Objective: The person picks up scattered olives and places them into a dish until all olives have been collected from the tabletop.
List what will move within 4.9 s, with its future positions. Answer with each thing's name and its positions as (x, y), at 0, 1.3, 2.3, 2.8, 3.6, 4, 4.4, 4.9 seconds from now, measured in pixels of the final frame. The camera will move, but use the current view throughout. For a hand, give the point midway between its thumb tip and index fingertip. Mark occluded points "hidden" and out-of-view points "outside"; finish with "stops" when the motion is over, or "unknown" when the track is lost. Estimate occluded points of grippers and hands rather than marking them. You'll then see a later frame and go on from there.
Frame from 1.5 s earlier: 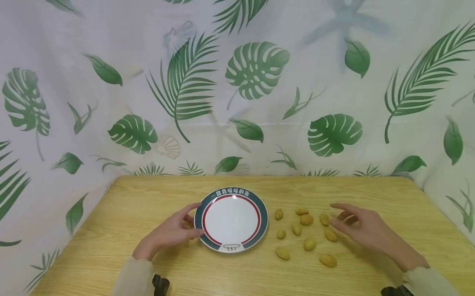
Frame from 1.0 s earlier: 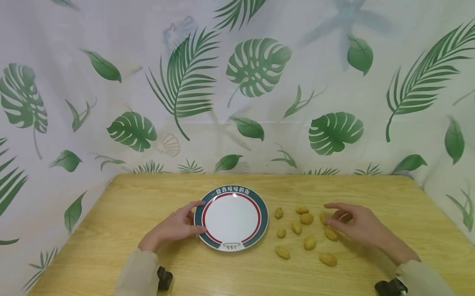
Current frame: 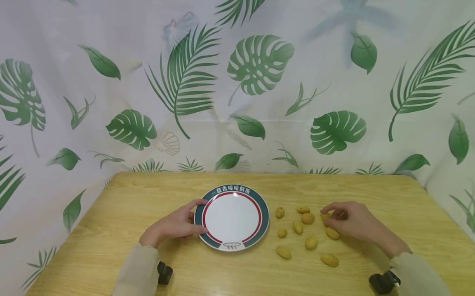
yellow-green olive: (325, 217) (313, 209) (285, 208) (271, 209) (254, 211) (250, 212) (248, 211) (241, 213)
right hand: (322, 212) (312, 202) (288, 203) (275, 204) (259, 207) (255, 208) (253, 208) (246, 210)

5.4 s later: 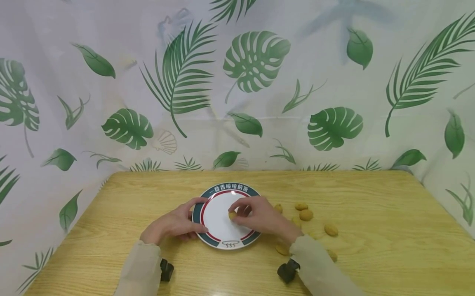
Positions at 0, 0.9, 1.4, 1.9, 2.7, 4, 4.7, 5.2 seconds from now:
right hand: (239, 212) (239, 213) (245, 208) (256, 203) (277, 200) (311, 210) (325, 228) (328, 240)

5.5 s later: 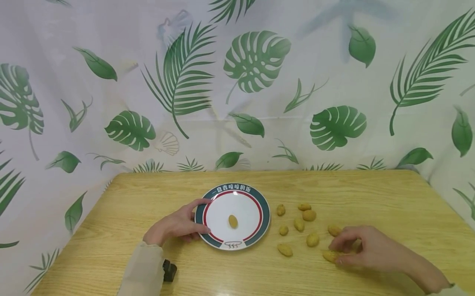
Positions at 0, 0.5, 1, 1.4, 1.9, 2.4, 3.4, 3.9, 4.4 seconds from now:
yellow-green olive: (330, 257) (332, 257) (333, 253) (329, 242) (320, 231) (309, 220) (284, 214) (272, 214) (261, 216)
right hand: (333, 246) (333, 247) (334, 243) (331, 234) (324, 224) (312, 215) (290, 211) (279, 211) (267, 213)

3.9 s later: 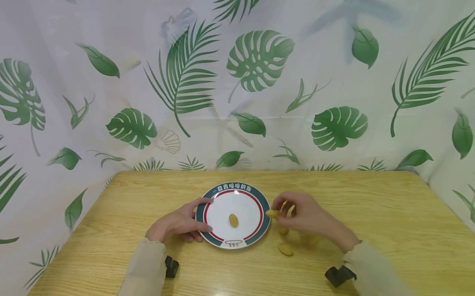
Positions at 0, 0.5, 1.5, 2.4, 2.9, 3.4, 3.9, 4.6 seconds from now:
yellow-green olive: (273, 213) (262, 216) (245, 224) stops
right hand: (280, 210) (268, 212) (253, 219) (254, 221) (259, 214) (270, 211) (283, 209) (298, 209)

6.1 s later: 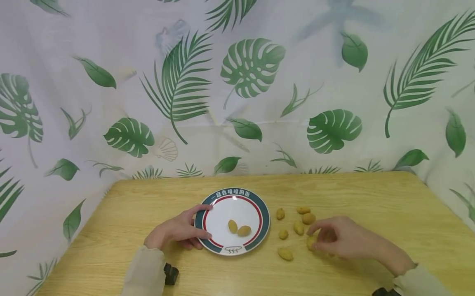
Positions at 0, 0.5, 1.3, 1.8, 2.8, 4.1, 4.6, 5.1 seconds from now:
yellow-green olive: (312, 243) (309, 243) (309, 235) (303, 221) (285, 208) (253, 208) (244, 210) (242, 214)
right hand: (309, 234) (306, 236) (307, 228) (303, 214) (286, 203) (257, 203) (249, 206) (246, 209)

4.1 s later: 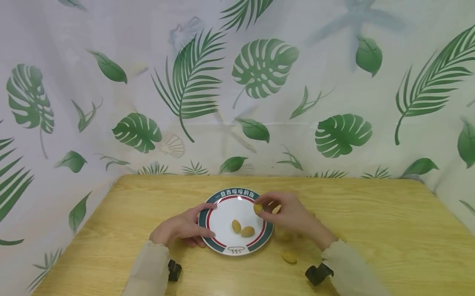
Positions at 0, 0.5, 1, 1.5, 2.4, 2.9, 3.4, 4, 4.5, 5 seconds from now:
yellow-green olive: (258, 209) (249, 210) (247, 215) stops
right hand: (262, 204) (254, 207) (250, 210) (250, 210) (257, 206) (265, 205) (276, 207) (292, 210) (302, 213) (304, 219)

